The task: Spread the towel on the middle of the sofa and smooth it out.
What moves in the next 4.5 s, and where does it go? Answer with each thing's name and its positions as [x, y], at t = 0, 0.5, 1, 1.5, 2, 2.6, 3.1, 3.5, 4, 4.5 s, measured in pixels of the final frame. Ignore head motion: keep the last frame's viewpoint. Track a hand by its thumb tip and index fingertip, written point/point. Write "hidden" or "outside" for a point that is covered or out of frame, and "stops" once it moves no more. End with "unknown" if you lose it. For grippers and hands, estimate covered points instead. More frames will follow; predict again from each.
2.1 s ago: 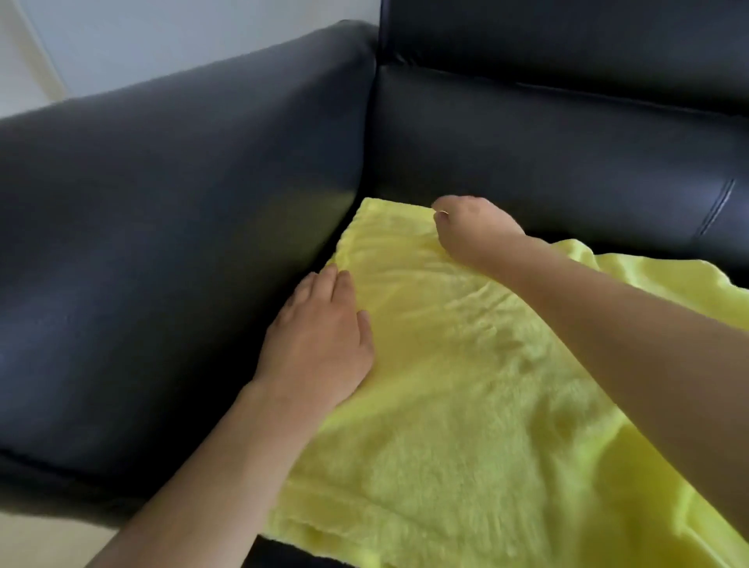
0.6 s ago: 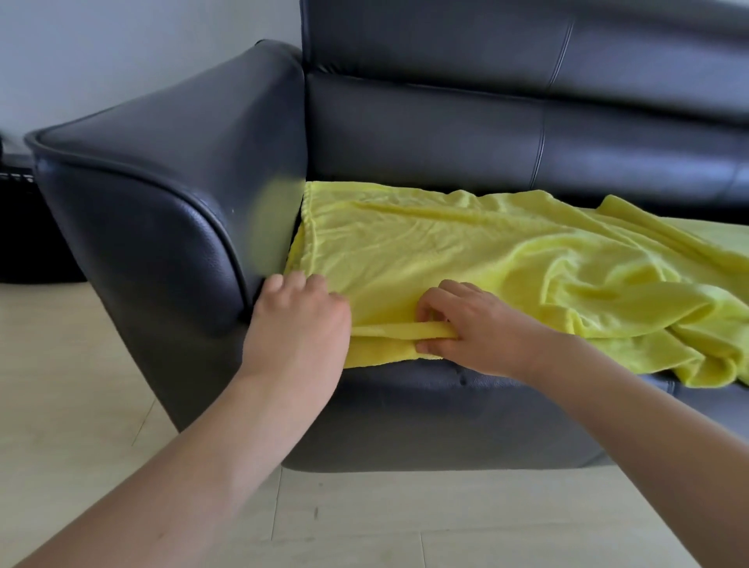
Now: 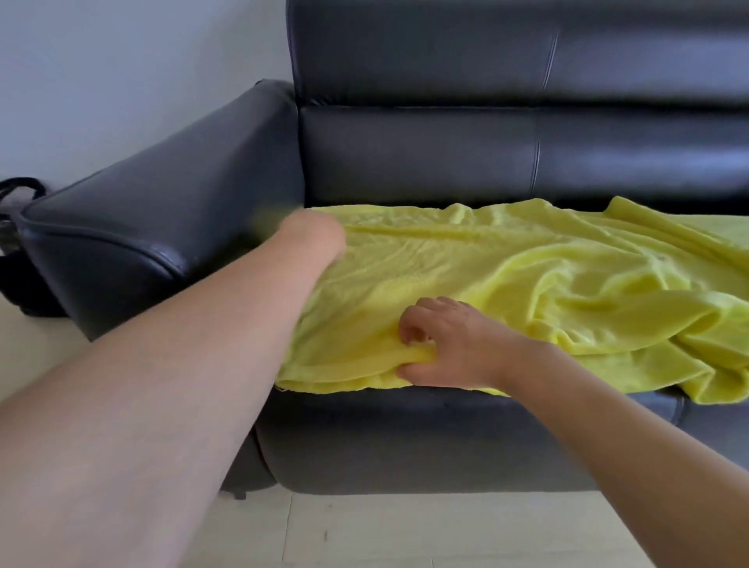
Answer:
yellow towel: [573, 293] [568, 293] [567, 300] [564, 299] [553, 299] [558, 295] [574, 293] [584, 295] [593, 293] [647, 293]
left hand: [317, 248]/[316, 253] [302, 262]/[300, 256] [299, 356]/[315, 353] [308, 338]/[311, 347] [266, 357]/[294, 359] [256, 376]/[266, 389] [332, 265]/[331, 251] [307, 256]/[307, 249] [396, 272]/[371, 254] [538, 337]/[519, 290]
right hand: [397, 367]/[403, 340] [396, 357]/[388, 339] [389, 365]/[386, 342] [379, 359]/[380, 344] [383, 356]/[360, 312] [388, 390]/[369, 321] [441, 280]/[439, 246] [440, 295]/[446, 259] [468, 290]/[468, 258] [579, 321]/[574, 284]

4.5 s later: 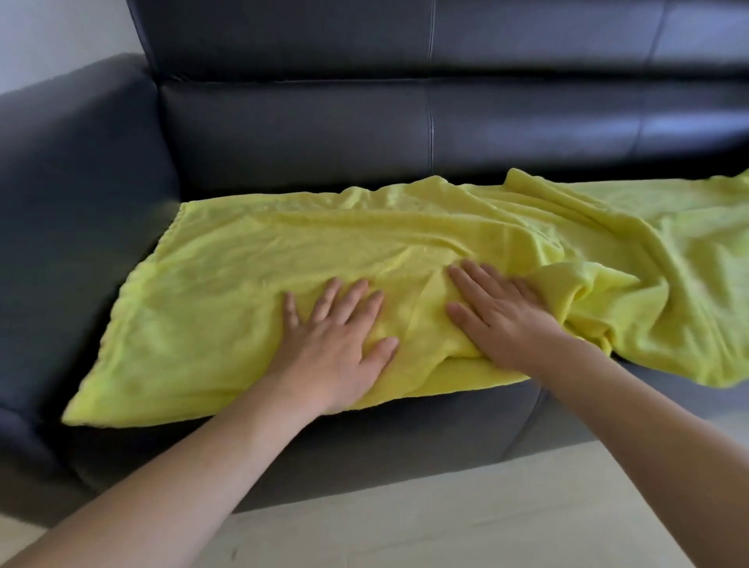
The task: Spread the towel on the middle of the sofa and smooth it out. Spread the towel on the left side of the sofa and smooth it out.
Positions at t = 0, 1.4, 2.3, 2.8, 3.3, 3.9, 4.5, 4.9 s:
yellow towel: [509, 269] [530, 275] [537, 273] [543, 275] [526, 277] [538, 274] [567, 262] [590, 265]
left hand: [400, 328]/[388, 278] [451, 347]/[437, 350] [460, 362]/[437, 353] [456, 379]/[435, 349] [394, 394]/[414, 348] [444, 400]/[451, 337] [544, 364]/[547, 305] [550, 362]/[566, 328]
right hand: [451, 304]/[453, 264] [515, 309]/[506, 280] [589, 330]/[601, 331] [528, 371]/[541, 342] [485, 370]/[479, 362] [565, 344]/[552, 324] [734, 338]/[713, 324] [650, 355]/[633, 323]

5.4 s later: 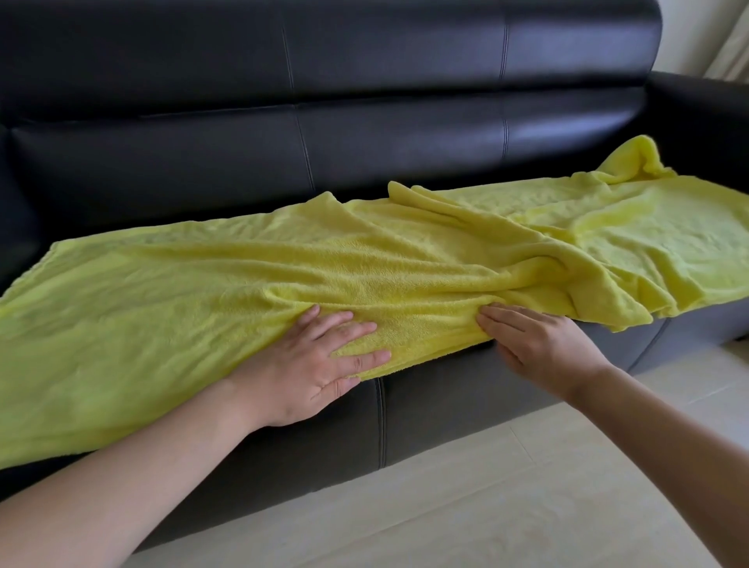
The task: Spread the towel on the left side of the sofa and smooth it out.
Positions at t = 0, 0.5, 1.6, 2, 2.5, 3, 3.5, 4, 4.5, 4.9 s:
yellow towel: [421, 269] [420, 274] [351, 259] [339, 256] [341, 259] [333, 255] [318, 250] [307, 258] [310, 272] [308, 279]
left hand: [356, 373]/[387, 348] [313, 300]/[323, 266] [184, 230]/[185, 235] [174, 216]/[186, 217] [184, 214]/[190, 217] [155, 221]/[161, 223] [140, 216]/[141, 211] [123, 246]/[113, 241] [122, 241]/[120, 237] [172, 254]/[173, 244]
right hand: [499, 331]/[484, 319] [395, 248]/[389, 230] [292, 218]/[290, 219] [297, 202]/[297, 205] [292, 199]/[297, 202] [266, 210]/[266, 214] [256, 198]/[253, 193] [198, 242]/[219, 228] [183, 260]/[210, 240] [228, 255]/[255, 245]

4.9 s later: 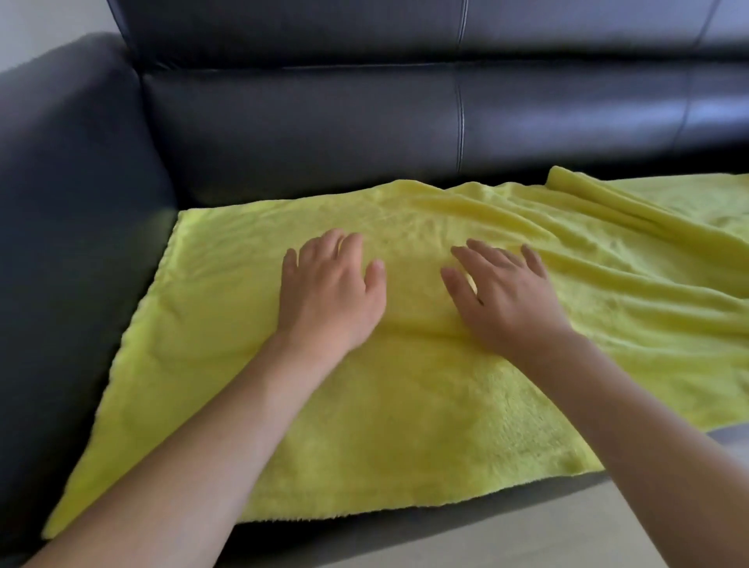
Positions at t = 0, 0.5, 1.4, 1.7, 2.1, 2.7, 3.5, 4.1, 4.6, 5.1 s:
yellow towel: [550, 305] [578, 303] [584, 307] [577, 304] [548, 277] [542, 272] [518, 258] [511, 257] stops
left hand: [371, 255]/[352, 237] [353, 265]/[349, 274] [375, 254]/[364, 244] [385, 270]/[371, 249] [361, 214]/[351, 224] [368, 225]/[358, 211] [360, 200]/[359, 199] [345, 193]/[354, 187] [328, 188]/[322, 194] [322, 184]/[316, 182]
right hand: [447, 264]/[452, 247] [463, 268]/[469, 267] [462, 284]/[458, 267] [469, 266]/[466, 243] [427, 227]/[426, 215] [428, 250]/[438, 226] [489, 176]/[483, 178] [412, 191]/[414, 195] [423, 185]/[423, 188] [387, 187]/[384, 177]

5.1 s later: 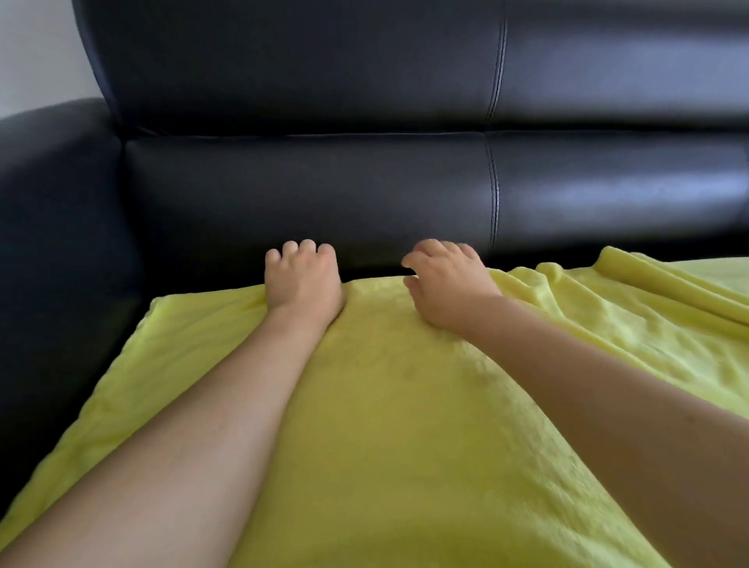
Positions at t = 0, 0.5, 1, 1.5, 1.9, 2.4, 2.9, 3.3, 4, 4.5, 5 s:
yellow towel: [585, 375] [599, 392] [653, 422] outside outside outside outside outside outside outside outside
left hand: [328, 265]/[322, 261] [256, 303]/[227, 293] [477, 319]/[443, 292] [704, 445]/[636, 362] outside/[710, 363] [722, 378]/[727, 390] [711, 354]/[718, 362] [658, 338]/[645, 322] outside outside outside
right hand: [408, 271]/[404, 257] [401, 279]/[406, 269] [594, 325]/[605, 301] outside outside outside outside outside outside outside outside

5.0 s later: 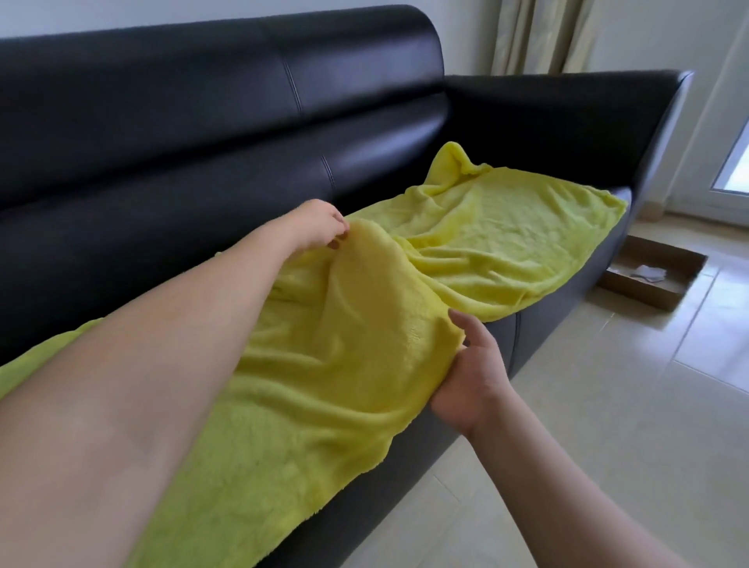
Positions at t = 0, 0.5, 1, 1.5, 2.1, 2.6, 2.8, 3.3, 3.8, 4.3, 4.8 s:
yellow towel: [351, 310] [343, 311] [344, 309] [345, 309] [337, 314] [353, 309] [356, 305] [366, 296] [382, 289] stops
left hand: [342, 225]/[348, 229] [312, 263]/[313, 267] [286, 251]/[296, 248] [281, 252]/[290, 245] [362, 403]/[346, 399] [374, 392]/[356, 393] [412, 284]/[406, 293] [388, 238]/[392, 241] [373, 209]/[366, 212] [460, 292]/[442, 287] [463, 285]/[457, 291]
right hand: [435, 309]/[409, 316] [419, 304]/[422, 282] [419, 294]/[420, 284] [421, 298]/[436, 298] [434, 294]/[444, 276] [469, 254]/[466, 229] [486, 259]/[494, 266] [455, 242]/[459, 250] [482, 255]/[479, 265] [477, 263]/[472, 275] [487, 275]/[495, 255]

